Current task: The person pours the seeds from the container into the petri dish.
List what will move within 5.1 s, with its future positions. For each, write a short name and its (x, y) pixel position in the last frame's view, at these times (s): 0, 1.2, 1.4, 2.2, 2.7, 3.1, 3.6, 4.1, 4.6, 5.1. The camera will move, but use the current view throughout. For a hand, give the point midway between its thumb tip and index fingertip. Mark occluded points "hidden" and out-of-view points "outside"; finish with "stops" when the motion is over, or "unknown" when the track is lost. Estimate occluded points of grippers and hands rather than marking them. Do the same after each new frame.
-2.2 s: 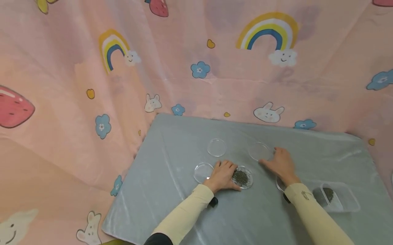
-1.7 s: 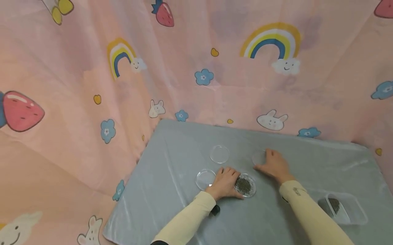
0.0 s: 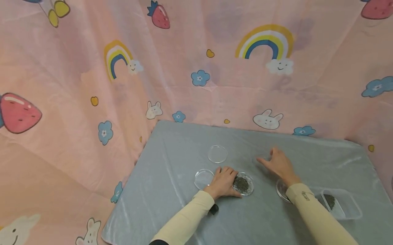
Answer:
clear petri dish lid: (265, 161) (266, 164) (264, 165) (248, 178) (244, 180) (242, 181) stops
right hand: (268, 157) (271, 166) (269, 165) (255, 178) (252, 180) (250, 181) stops

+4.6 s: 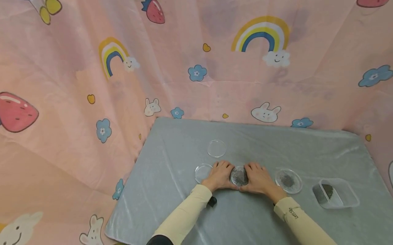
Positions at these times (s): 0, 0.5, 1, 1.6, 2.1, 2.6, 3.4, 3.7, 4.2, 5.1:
left hand: (241, 177) (241, 177) (242, 177) (245, 178) (243, 176) (222, 169) (209, 174) stops
right hand: (246, 176) (248, 176) (249, 177) (252, 177) (261, 176) (267, 177) (270, 176) (272, 177) (290, 191) (344, 212)

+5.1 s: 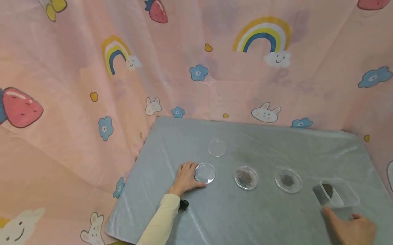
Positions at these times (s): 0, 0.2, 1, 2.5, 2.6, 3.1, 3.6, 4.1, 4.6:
clear plastic seed container: (338, 193) (338, 193) (338, 193) (288, 164) (283, 164) (264, 159) (250, 158) (242, 158) (235, 159)
right hand: (343, 212) (345, 208) (342, 199) (295, 168) (291, 168) (273, 162) (260, 160) (251, 161) (244, 162)

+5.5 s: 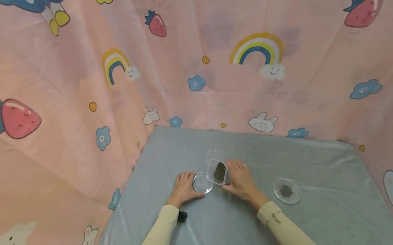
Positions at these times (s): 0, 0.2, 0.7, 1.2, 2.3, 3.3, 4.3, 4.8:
clear plastic seed container: (219, 172) (217, 172) (213, 173) (211, 172) stops
right hand: (229, 173) (227, 172) (221, 173) (218, 173) (216, 171) (213, 176) (212, 173) (212, 172)

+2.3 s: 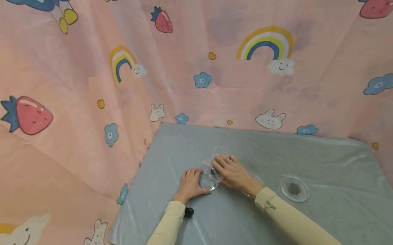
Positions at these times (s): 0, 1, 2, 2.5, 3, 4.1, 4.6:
clear plastic seed container: (215, 169) (215, 171) (216, 170) (216, 169) (217, 168) (239, 166) (292, 176)
right hand: (222, 168) (220, 173) (218, 171) (219, 169) (219, 169) (249, 168) (298, 180)

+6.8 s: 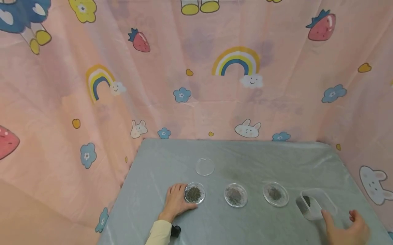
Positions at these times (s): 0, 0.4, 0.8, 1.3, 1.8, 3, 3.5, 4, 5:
clear petri dish lid: (205, 166) (205, 166) (205, 166) (205, 166) (205, 165) (208, 166) (215, 161) (210, 173) (211, 174)
right hand: (342, 209) (289, 185) (244, 173) (227, 167) (223, 167) (223, 164) (223, 158) (218, 178) (214, 173)

